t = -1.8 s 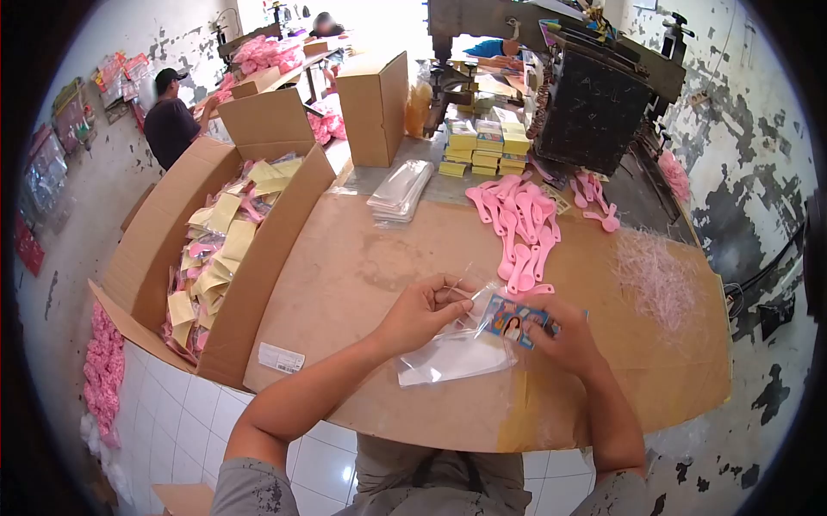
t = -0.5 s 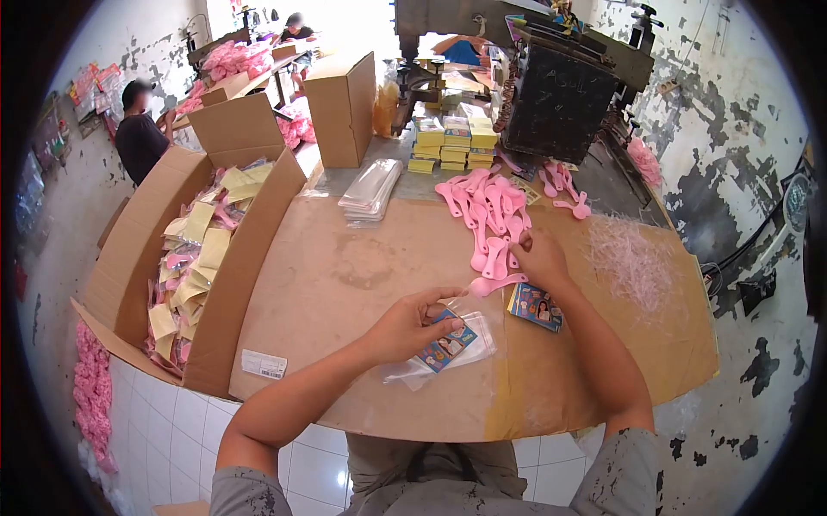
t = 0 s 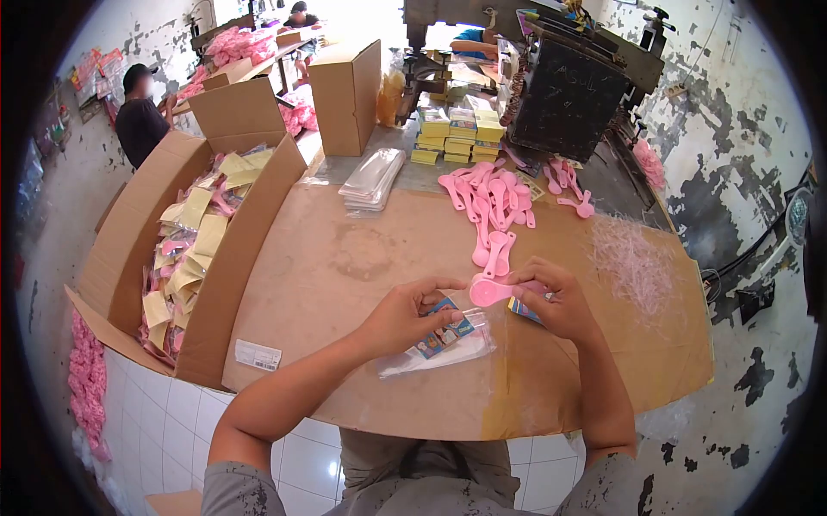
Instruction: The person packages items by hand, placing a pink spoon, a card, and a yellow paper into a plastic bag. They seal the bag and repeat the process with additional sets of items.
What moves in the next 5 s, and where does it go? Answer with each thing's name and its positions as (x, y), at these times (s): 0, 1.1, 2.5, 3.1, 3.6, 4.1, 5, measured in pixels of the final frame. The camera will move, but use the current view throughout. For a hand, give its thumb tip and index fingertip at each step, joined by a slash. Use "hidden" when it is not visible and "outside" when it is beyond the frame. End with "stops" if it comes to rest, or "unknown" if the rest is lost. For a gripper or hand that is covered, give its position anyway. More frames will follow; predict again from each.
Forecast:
blue picture card with yellow back: (441, 329) (435, 369) (439, 354) (447, 333) (448, 330) (469, 325) (467, 332)
clear plastic bag: (433, 338) (431, 362) (443, 346) (447, 330) (448, 328) (470, 327) (467, 334)
pink plastic spoon: (500, 293) (438, 359) hidden hidden (444, 361) (466, 350) (459, 363)
left hand: (457, 316)/(463, 289) (457, 337)/(478, 321) (449, 319)/(458, 287) (447, 294)/(459, 272) (445, 290)/(449, 263) (449, 299)/(457, 290) (450, 305)/(458, 299)
right hand: (517, 296)/(509, 285) (480, 322)/(474, 315) (467, 297)/(470, 284) (642, 275)/(645, 253) (471, 325)/(467, 288) (486, 307)/(479, 293) (494, 304)/(494, 297)

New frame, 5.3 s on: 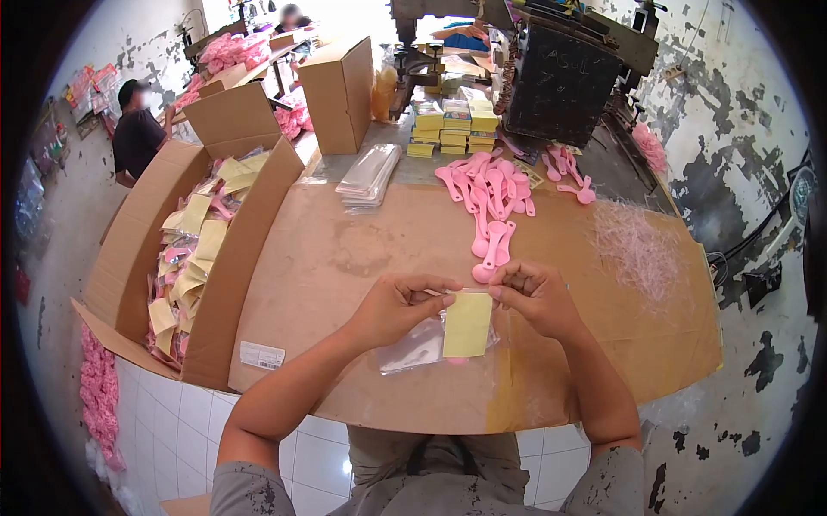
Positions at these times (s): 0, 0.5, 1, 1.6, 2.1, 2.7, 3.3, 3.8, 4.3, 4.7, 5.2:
blue picture card with yellow back: (467, 325) (466, 299) (227, 178) hidden hidden hidden hidden hidden hidden hidden hidden
clear plastic bag: (467, 328) (466, 303) (224, 178) hidden hidden hidden hidden hidden hidden hidden hidden
pink plastic spoon: (459, 359) (460, 333) hidden hidden hidden hidden hidden hidden hidden hidden hidden
blue picture card with yellow back: (535, 297) (535, 297) (535, 297) (538, 287) (492, 306) (479, 309) (434, 337) (427, 323) (436, 340) (427, 361) (454, 400)
clear plastic bag: (417, 350) (417, 350) (417, 350) (434, 334) (427, 329) (442, 332) (429, 342) (424, 333) (429, 345) (425, 357) (455, 395)
pink plastic spoon: (487, 273) (487, 273) (487, 273) (487, 273) (487, 273) (487, 273) (494, 271) (492, 283) (467, 311) (432, 347) (499, 388)
left hand: (450, 301)/(457, 289) (447, 284)/(454, 264) (320, 203)/(343, 190) (439, 316)/(439, 307) (439, 293)/(444, 272) (457, 318)/(464, 291) (455, 308)/(463, 287) (448, 301)/(453, 280) (457, 313)/(464, 303) (461, 320)/(475, 315) (474, 387)/(493, 357)
right hand: (494, 292)/(492, 283) (486, 305)/(476, 280) (546, 275)/(548, 254) (551, 277)/(554, 263) (507, 311)/(501, 297) (496, 306)/(495, 280) (517, 274)/(516, 259) (521, 272)/(518, 266) (491, 298)/(481, 270) (486, 323)/(472, 298) (478, 331)/(476, 319)

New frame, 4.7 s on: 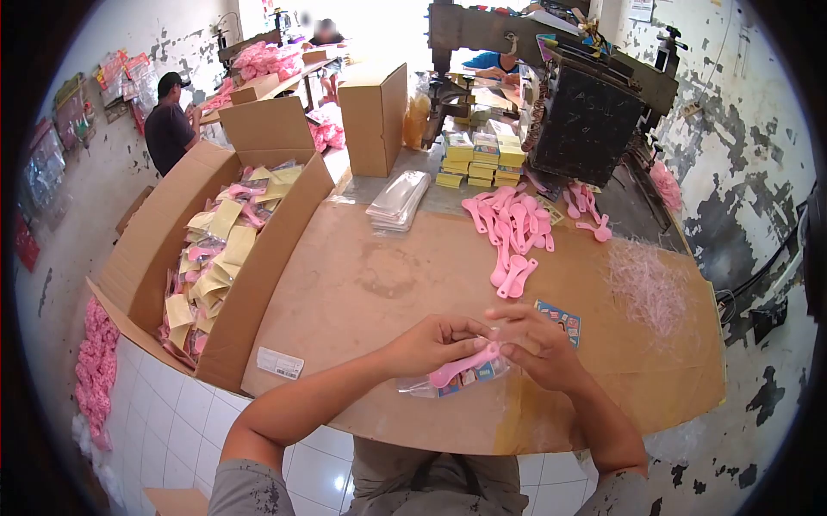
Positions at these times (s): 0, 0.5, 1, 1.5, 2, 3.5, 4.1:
blue picture card with yellow back: (468, 373) (487, 406) (492, 382) (475, 373) (489, 373) (493, 370) (473, 387)
clear plastic bag: (457, 373) (485, 404) (490, 383) (476, 373) (490, 376) (494, 369) (476, 381)
pink plastic spoon: (463, 365) (521, 402) (532, 375) (512, 381) (488, 387) (494, 369) (452, 402)
left hand: (482, 345)/(494, 341) (487, 409)/(508, 381) (490, 387)/(503, 363) (481, 367)/(505, 349) (490, 367)/(506, 342) (481, 390)/(505, 350) (477, 357)/(491, 327)
right hand: (506, 349)/(495, 325) (497, 356)/(496, 345) (535, 342)/(520, 326) (526, 355)/(520, 352) (515, 343)/(517, 337) (509, 364)/(513, 354) (502, 339)/(503, 323)

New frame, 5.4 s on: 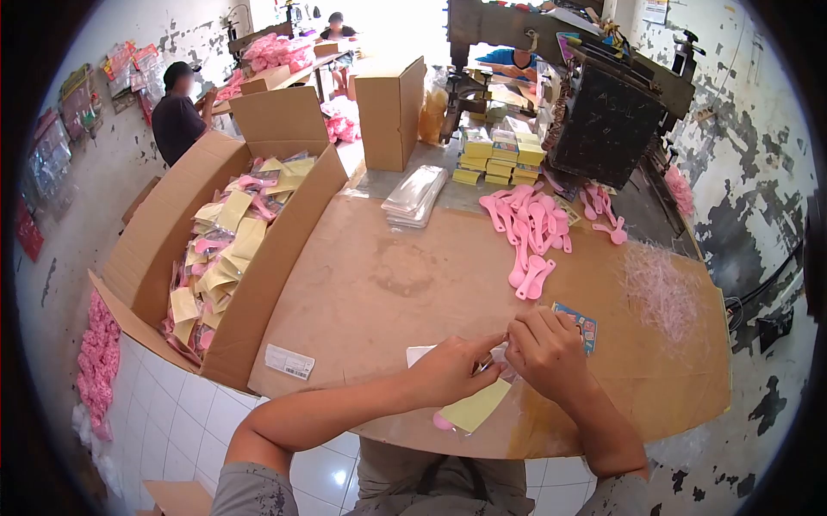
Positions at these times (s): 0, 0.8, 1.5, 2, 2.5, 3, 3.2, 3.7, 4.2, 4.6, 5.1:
blue picture card with yellow back: (476, 404) (473, 401) (473, 399) (472, 403) (473, 401) (480, 384) (483, 386) (476, 393) (484, 369) (483, 359) (499, 348)
clear plastic bag: (477, 400) (474, 397) (474, 395) (475, 399) (475, 397) (482, 380) (484, 383) (477, 389) (486, 363) (484, 354) (499, 351)
pink plastic spoon: (445, 419) (442, 418) (442, 416) (439, 418) (440, 416) (452, 405) (454, 404) (443, 409) (467, 399) (472, 390) (487, 379)
left hand: (500, 369)/(511, 333) (498, 365)/(508, 332) (498, 363)/(506, 330) (499, 368)/(512, 335) (500, 366)/(511, 331) (491, 346)/(504, 313) (493, 352)/(506, 318) (494, 362)/(506, 326) (490, 336)/(496, 309) (489, 319)/(492, 305) (494, 323)/(499, 302)
right hand: (516, 340)/(521, 335) (513, 342)/(517, 335) (511, 344)/(515, 333) (520, 337)/(523, 330) (516, 335)/(521, 329) (528, 329)/(532, 317) (515, 337)/(519, 321) (517, 326)/(524, 319) (682, 312)/(685, 295) (600, 310)/(596, 290) (515, 340)/(507, 321)

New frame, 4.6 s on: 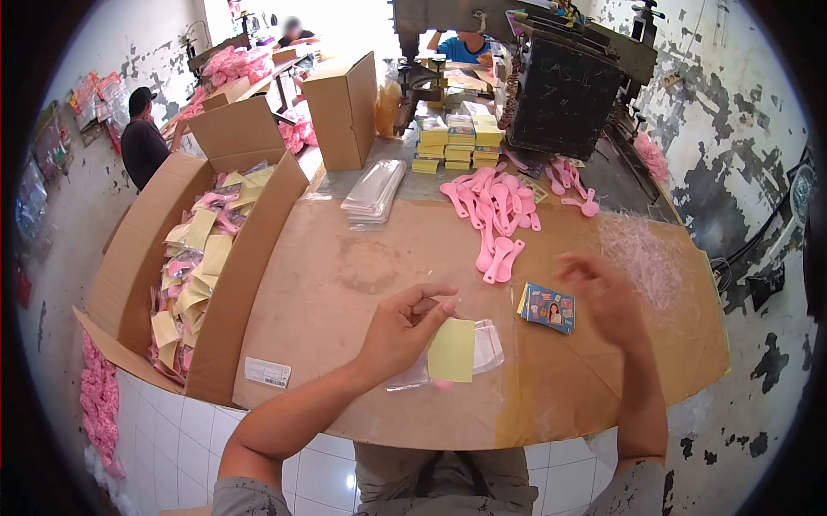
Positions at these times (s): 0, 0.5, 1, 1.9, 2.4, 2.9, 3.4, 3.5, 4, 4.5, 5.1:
blue picture card with yellow back: (451, 350) (466, 337) (472, 340) (474, 344) (473, 341) (472, 343) (473, 327) (474, 327) (239, 194) hidden hidden
clear plastic bag: (452, 344) (466, 340) (472, 341) (474, 343) (473, 343) (472, 346) (473, 329) (474, 330) (238, 197) hidden hidden
pink plastic spoon: (443, 383) (458, 370) (461, 370) (462, 372) (460, 374) (461, 377) (467, 360) (469, 365) hidden hidden hidden
blue picture card with yellow back: (548, 308) (548, 308) (548, 308) (548, 308) (548, 308) (548, 308) (548, 308) (548, 308) (548, 308) (551, 305) (479, 361)
clear plastic bag: (482, 350) (482, 350) (482, 350) (482, 350) (482, 350) (482, 350) (482, 350) (482, 350) (482, 350) (451, 358) (415, 336)
left hand: (451, 308)/(454, 294) (456, 312)/(461, 289) (457, 316)/(465, 308) (451, 319)/(467, 309) (451, 322)/(464, 312) (455, 318)/(465, 310) (460, 307)/(468, 291) (458, 322)/(463, 307) (408, 272)/(410, 247) (459, 342)/(459, 331) (438, 301)/(437, 293)
right hand: (571, 287)/(565, 266) (482, 327)/(472, 308) (491, 320)/(482, 308) (496, 318)/(485, 310) (499, 319)/(484, 312) (495, 324)/(484, 315) (491, 332)/(481, 311) (496, 329)/(485, 305) (560, 298)/(561, 275) (564, 301)/(567, 283) (492, 356)/(485, 344)

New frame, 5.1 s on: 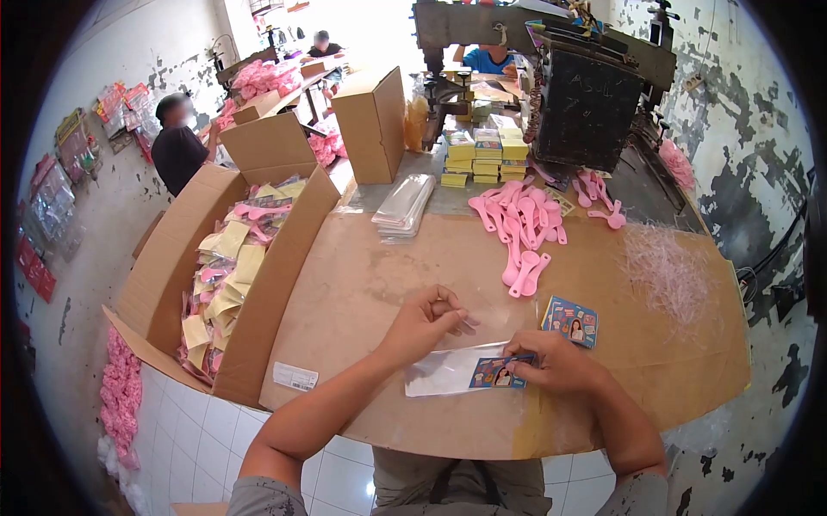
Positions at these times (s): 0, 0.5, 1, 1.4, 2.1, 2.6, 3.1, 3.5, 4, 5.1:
blue picture card with yellow back: (499, 373) (527, 316) (494, 342) (483, 326) (478, 331) (472, 336) (477, 336) (475, 338) (475, 335) (487, 352)
clear plastic bag: (438, 347) (464, 351) (473, 353) (468, 333) (484, 308) (482, 314) (484, 314) (479, 316) (476, 313) (490, 374)
small bunch of pink spoons: (597, 195) (597, 195) (597, 195) (597, 195) (578, 198) (568, 255) stops
left hand: (463, 314)/(463, 306) (476, 329)/(476, 303) (481, 340)/(487, 310) (471, 322)/(478, 300) (463, 324)/(471, 302) (459, 326)/(467, 307) (464, 327)/(472, 307) (462, 329)/(469, 312) (467, 331)/(478, 304) (485, 340)/(484, 318)
right hand: (514, 368)/(507, 356) (537, 317)/(538, 292) (513, 334)/(509, 317) (577, 247)/(575, 234) (570, 197)/(569, 181) (584, 215)/(576, 213) (614, 240)/(611, 238) (540, 181)/(537, 169) (538, 205)/(536, 201) (505, 342)/(505, 321)

